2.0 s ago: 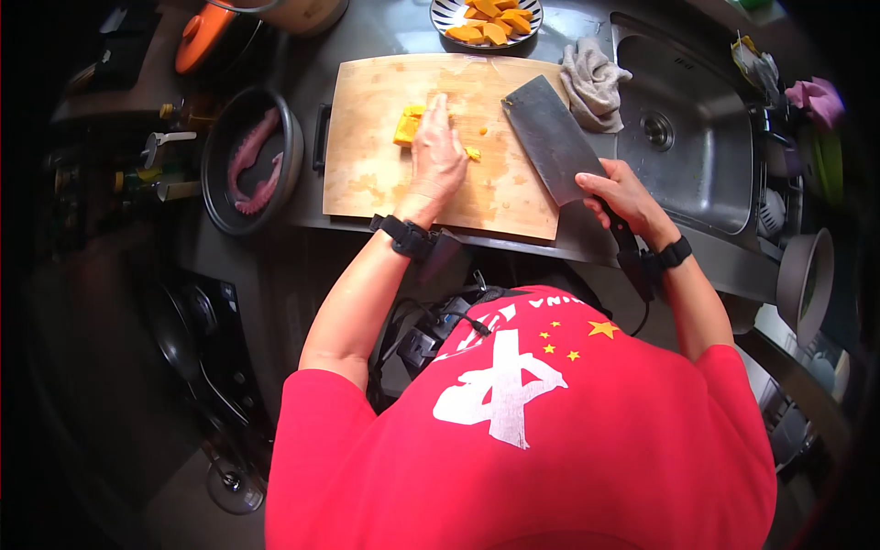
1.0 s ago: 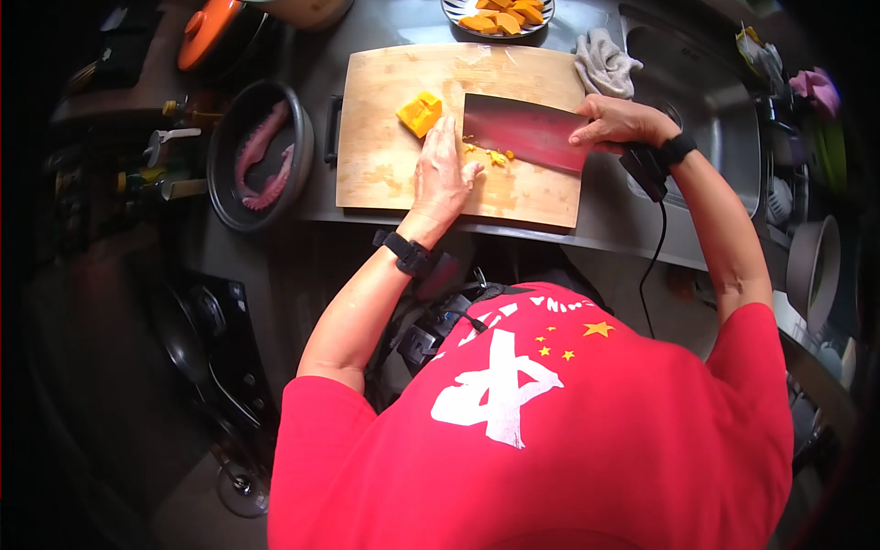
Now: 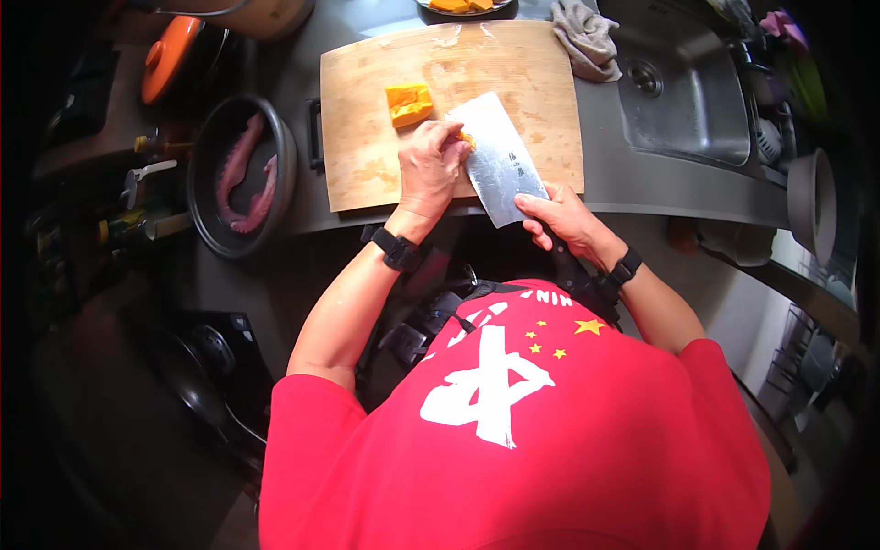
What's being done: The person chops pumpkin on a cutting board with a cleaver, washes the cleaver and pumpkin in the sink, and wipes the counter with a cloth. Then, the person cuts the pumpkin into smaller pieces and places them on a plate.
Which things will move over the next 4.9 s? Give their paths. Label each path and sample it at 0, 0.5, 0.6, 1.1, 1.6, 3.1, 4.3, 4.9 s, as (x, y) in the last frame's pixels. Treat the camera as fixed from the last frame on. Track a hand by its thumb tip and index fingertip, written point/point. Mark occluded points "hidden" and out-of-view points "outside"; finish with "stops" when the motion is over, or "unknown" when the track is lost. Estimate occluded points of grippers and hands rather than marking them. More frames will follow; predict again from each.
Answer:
steel cleaver with black handle: (498, 159) (674, 188) (716, 209) (772, 284) (764, 310) (431, 89) (429, 100) (488, 51)
small peeled pumpkin chunk: (408, 104) (408, 104) (408, 104) (408, 104) (408, 104) (426, 106) (439, 96) (432, 92)
small pumpkin scraps: (467, 140) (659, 153) (707, 177) (776, 264) hidden hidden hidden hidden
left hand: (464, 138)/(464, 122) (612, 153)/(641, 143) (690, 187)/(720, 183) (767, 301)/(778, 287) (765, 257)/(773, 247) (410, 109)/(398, 103) (410, 115)/(405, 116) (424, 117)/(405, 102)
right hand: (518, 196)/(522, 208) (682, 225)/(678, 235) (716, 243)/(712, 251) (766, 300)/(761, 302) (755, 324)/(751, 328) (482, 132)/(486, 125) (493, 115)/(492, 112) (524, 85)/(533, 101)

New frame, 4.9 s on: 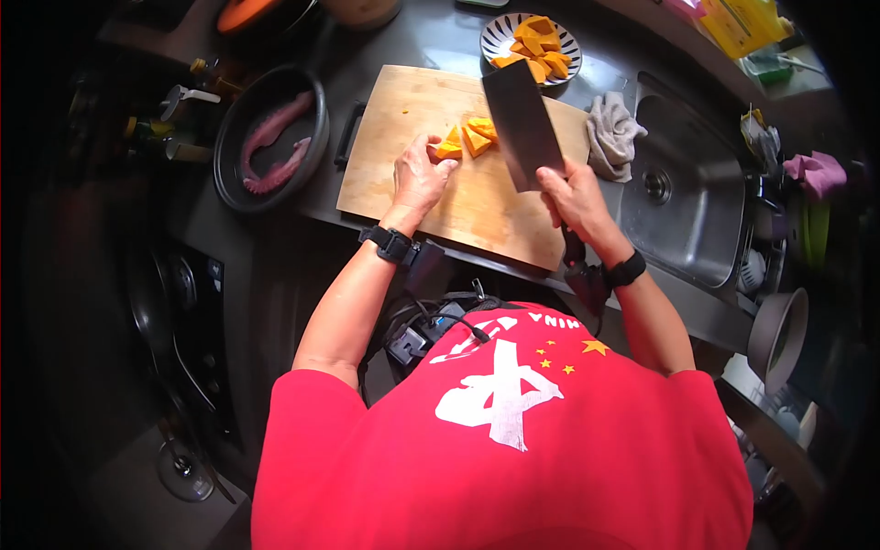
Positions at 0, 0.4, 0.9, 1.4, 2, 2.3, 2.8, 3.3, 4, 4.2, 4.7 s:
steel cleaver with black handle: (523, 126) (520, 161) (578, 90) (632, 155) (640, 152) (625, 146) (639, 164) (617, 127) (486, 144) (469, 111) (507, 133)
small peeled pumpkin chunk: (463, 140) (500, 114) (529, 40) hidden hidden hidden hidden hidden hidden hidden hidden
large peeled pumpkin wedge: hidden hidden hidden hidden hidden (540, 30) (551, 33) (508, 106) (475, 152) (473, 152) (467, 154)
left hand: (448, 159)/(438, 140) (504, 140)/(487, 104) (513, 47)/(503, 24) (546, 28)/(555, 12) (549, 28)/(553, 18) (527, 27)/(530, 11) (553, 36)/(541, 20) (504, 97)/(499, 87) (461, 157)/(445, 147) (462, 157)/(447, 150) (452, 153)/(441, 142)
right hand: (540, 166)/(543, 181) (534, 192)/(535, 203) (590, 125)/(585, 135) (637, 194)/(633, 202) (644, 190)/(638, 195) (630, 185)/(624, 189) (641, 203)/(634, 205) (624, 176)/(617, 177) (545, 180)/(551, 177) (529, 167)/(537, 166) (531, 159)/(536, 177)

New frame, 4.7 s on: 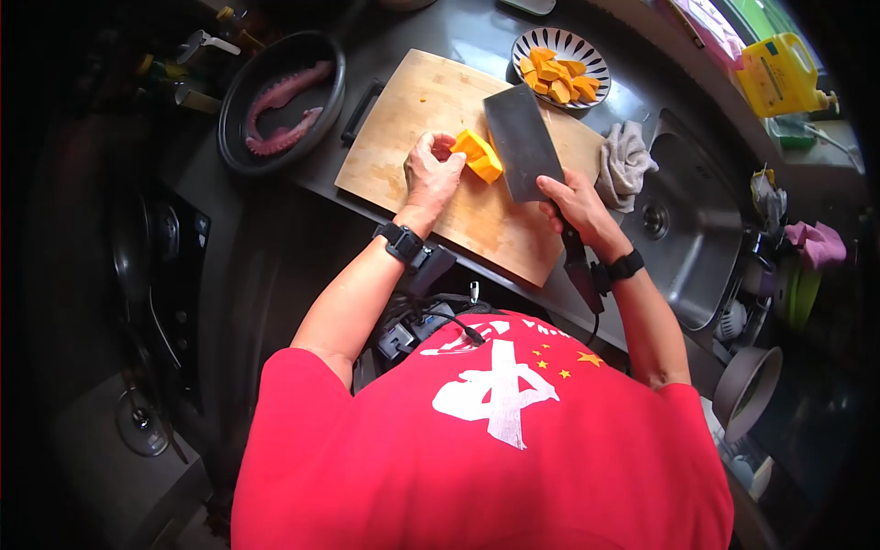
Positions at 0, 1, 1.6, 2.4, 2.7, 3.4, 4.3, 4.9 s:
steel cleaver with black handle: (523, 143) (483, 138) (559, 137) (535, 130) (560, 119) (569, 123) (583, 138) (586, 137)
large peeled pumpkin wedge: (477, 155) (480, 164) (497, 157) (535, 127) (530, 140) (494, 162) stops
left hand: (463, 151)/(453, 138) (471, 185)/(455, 167) (483, 169)/(470, 141) (519, 138)/(518, 129) (521, 148)/(511, 144) (465, 118)/(459, 106) (453, 137)/(453, 136) (459, 147)/(452, 123)
right hand: (541, 174)/(542, 193) (518, 197)/(524, 194) (571, 188)/(574, 191) (577, 169)/(579, 171) (577, 166)/(583, 168) (583, 168)/(586, 171) (588, 182)/(588, 197) (610, 181)/(618, 180)

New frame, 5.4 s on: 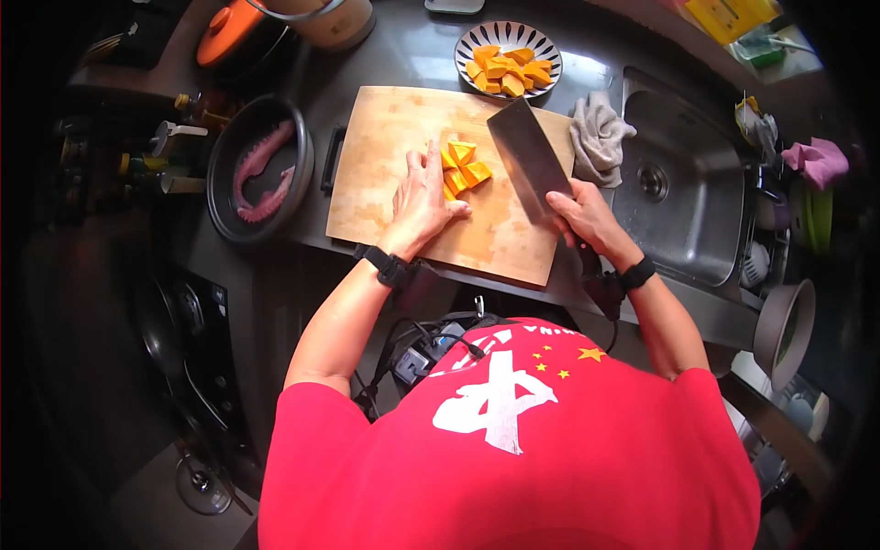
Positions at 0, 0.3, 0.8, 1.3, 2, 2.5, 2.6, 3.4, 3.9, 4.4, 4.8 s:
steel cleaver with black handle: (529, 159) (505, 170) (559, 86) (544, 152) (433, 181) (496, 212) (534, 228) (715, 394) (729, 383) (687, 279) (615, 122)
large peeled pumpkin wedge: (462, 169) (483, 147) (512, 43) hidden hidden hidden hidden hidden hidden hidden hidden
left hand: (464, 204)/(435, 135) (491, 181)/(466, 119) (509, 57)/(488, 28) (395, 105)/(392, 88) (438, 197)/(402, 154) (365, 183)/(362, 149) (394, 186)/(397, 148) (684, 404)/(713, 404) (673, 352)/(697, 338) (487, 256)/(491, 216) (268, 246)/(276, 243)
right hand: (549, 195)/(553, 210) (522, 202)/(527, 219) (564, 116)/(565, 125) (565, 186)/(569, 199) (450, 211)/(452, 222) (518, 252)/(514, 261) (553, 273)/(547, 279) (702, 408)/(697, 408) (714, 402)/(710, 403) (681, 322)/(679, 320) (617, 157)/(616, 161)

